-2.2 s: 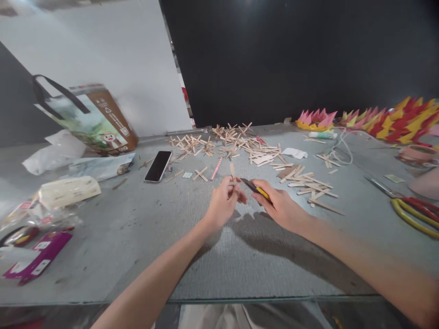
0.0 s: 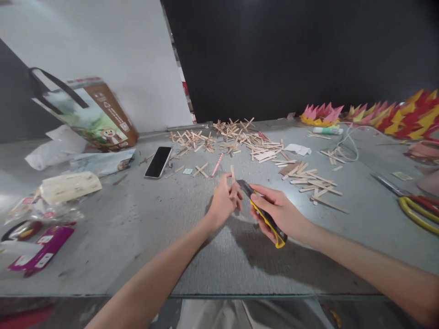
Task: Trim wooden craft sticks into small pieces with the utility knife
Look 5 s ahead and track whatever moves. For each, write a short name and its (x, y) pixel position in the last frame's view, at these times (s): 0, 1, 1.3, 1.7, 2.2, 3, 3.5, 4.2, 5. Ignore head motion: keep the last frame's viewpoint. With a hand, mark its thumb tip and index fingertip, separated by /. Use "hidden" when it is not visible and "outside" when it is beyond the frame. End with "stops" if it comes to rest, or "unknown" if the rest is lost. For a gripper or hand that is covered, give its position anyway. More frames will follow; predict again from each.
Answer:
yellow and black utility knife: (262, 212) (269, 190) (269, 190) (269, 189) (273, 185) (260, 190) (261, 191) (262, 199) (262, 206)
wooden craft stick: (233, 177) (250, 191) (250, 191) (252, 189) (254, 192) (234, 169) (238, 173) (238, 181) (238, 182)
left hand: (238, 185)/(237, 177) (256, 191)/(252, 205) (255, 193)/(252, 207) (252, 193)/(252, 206) (254, 198)/(254, 196) (235, 177)/(236, 173) (238, 181)/(240, 175) (234, 186)/(238, 187) (234, 188)/(239, 188)
right hand: (252, 195)/(246, 199) (255, 187)/(255, 191) (256, 186)/(256, 192) (256, 187)/(259, 196) (260, 181)/(259, 187) (259, 195)/(249, 182) (264, 189)/(250, 177) (260, 190)/(249, 179) (256, 190)/(246, 182)

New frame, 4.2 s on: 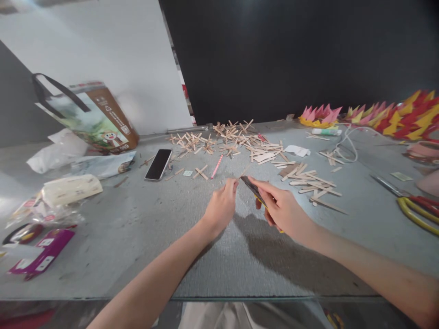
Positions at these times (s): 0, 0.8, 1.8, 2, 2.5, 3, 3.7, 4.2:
wooden craft stick: (237, 183) (238, 184) (234, 172) (237, 173) (240, 175) stops
left hand: (233, 188)/(238, 188) (233, 190)/(238, 190) (236, 179)/(237, 187) (238, 180)/(240, 190) (237, 186)/(241, 189) stops
right hand: (259, 191)/(248, 180) (255, 191)/(246, 184) (252, 198)/(246, 182) (253, 196)/(247, 179) (253, 198)/(246, 182) (251, 197)/(245, 182) (253, 197)/(245, 182) (256, 196)/(247, 184)

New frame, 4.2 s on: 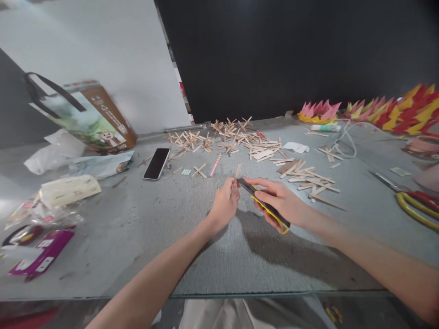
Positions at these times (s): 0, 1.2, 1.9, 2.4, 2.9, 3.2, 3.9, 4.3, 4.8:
yellow and black utility knife: (263, 202) (266, 188) (257, 192) (255, 191) (253, 190) (253, 191) (261, 184) stops
wooden craft stick: (237, 175) (244, 183) (241, 191) (244, 192) (244, 191) (243, 192) (236, 174) (233, 172) (233, 169)
left hand: (237, 183)/(238, 191) (247, 187)/(245, 195) (248, 195)/(245, 199) (246, 200)/(246, 201) (245, 200)/(248, 204) (246, 200)/(246, 203) (237, 180)/(241, 180) (236, 177)/(234, 179) (236, 177)/(233, 181)
right hand: (254, 194)/(245, 182) (254, 189)/(251, 183) (253, 192)/(247, 191) (253, 192)/(249, 191) (253, 193)/(249, 190) (254, 194)/(248, 191) (252, 185)/(254, 189) (253, 188)/(253, 186) (254, 188)/(251, 181)

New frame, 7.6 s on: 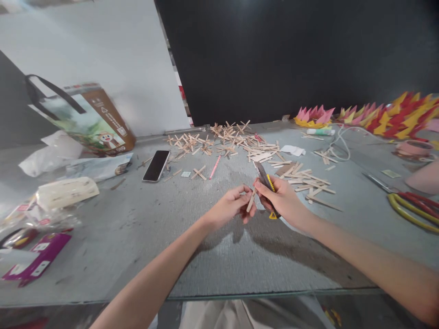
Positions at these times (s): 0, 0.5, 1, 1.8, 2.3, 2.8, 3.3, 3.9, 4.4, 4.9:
yellow and black utility knife: (268, 187) (266, 187) (266, 187) (268, 183) (268, 184) (268, 184) (269, 187) (268, 186) (262, 195) (261, 195)
wooden craft stick: (251, 201) (250, 202) (249, 201) (251, 185) (249, 189) (248, 187) (248, 187) (238, 178) stops
left hand: (255, 192)/(254, 201) (256, 192)/(256, 200) (252, 189)/(249, 200) (247, 188)/(247, 202) (248, 192)/(248, 205) (248, 189)/(244, 204) (242, 185)/(242, 200) (234, 178)/(233, 194) (234, 181)/(232, 196) (234, 181)/(229, 196)
right hand: (255, 181)/(260, 191) (255, 183)/(258, 192) (255, 182)/(263, 194) (258, 183)/(257, 177) (253, 187)/(259, 185) (255, 184)/(258, 186) (255, 186)/(259, 192) (259, 187)/(255, 182) (256, 196)/(244, 184) (256, 195)/(245, 184)

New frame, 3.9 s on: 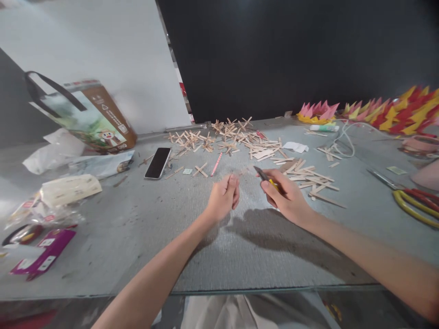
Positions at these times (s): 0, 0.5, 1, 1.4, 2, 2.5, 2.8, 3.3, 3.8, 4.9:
yellow and black utility knife: (271, 183) (264, 191) (264, 192) (261, 193) (261, 193) (262, 188) (261, 189) (262, 182) (269, 182) (270, 181)
wooden craft stick: (240, 175) (241, 172) (239, 175) (240, 180) (243, 187) (241, 182) (241, 181) (239, 177) (243, 184) (250, 187)
left hand: (236, 174)/(235, 191) (236, 177)/(234, 193) (236, 178)/(231, 192) (236, 184)/(235, 195) (241, 187)/(236, 199) (238, 182)/(231, 196) (237, 182)/(229, 194) (234, 178)/(228, 190) (242, 182)/(237, 197) (246, 190)/(238, 203)
right hand: (262, 183)/(257, 178) (258, 192)/(246, 181) (258, 192)/(247, 181) (257, 194)/(247, 185) (258, 195)/(247, 188) (262, 195)/(249, 183) (262, 193)/(250, 182) (265, 187)/(255, 177) (257, 183)/(258, 178) (257, 182)/(260, 188)

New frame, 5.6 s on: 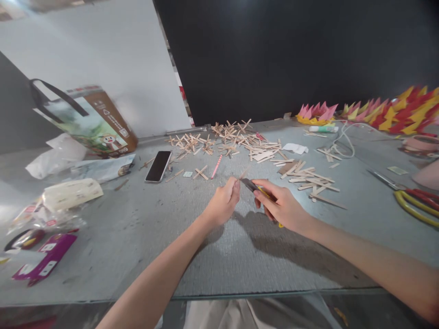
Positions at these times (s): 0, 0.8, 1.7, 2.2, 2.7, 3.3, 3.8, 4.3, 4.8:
yellow and black utility knife: (261, 196) (265, 207) (264, 190) (259, 194) stops
right hand: (256, 193)/(248, 185) (253, 194)/(244, 195) (257, 190)/(249, 186) (254, 195)/(244, 183) (253, 198)/(242, 185) (254, 199)/(243, 184) (253, 199)/(243, 183) (252, 198)/(243, 183) (253, 192)/(243, 190)

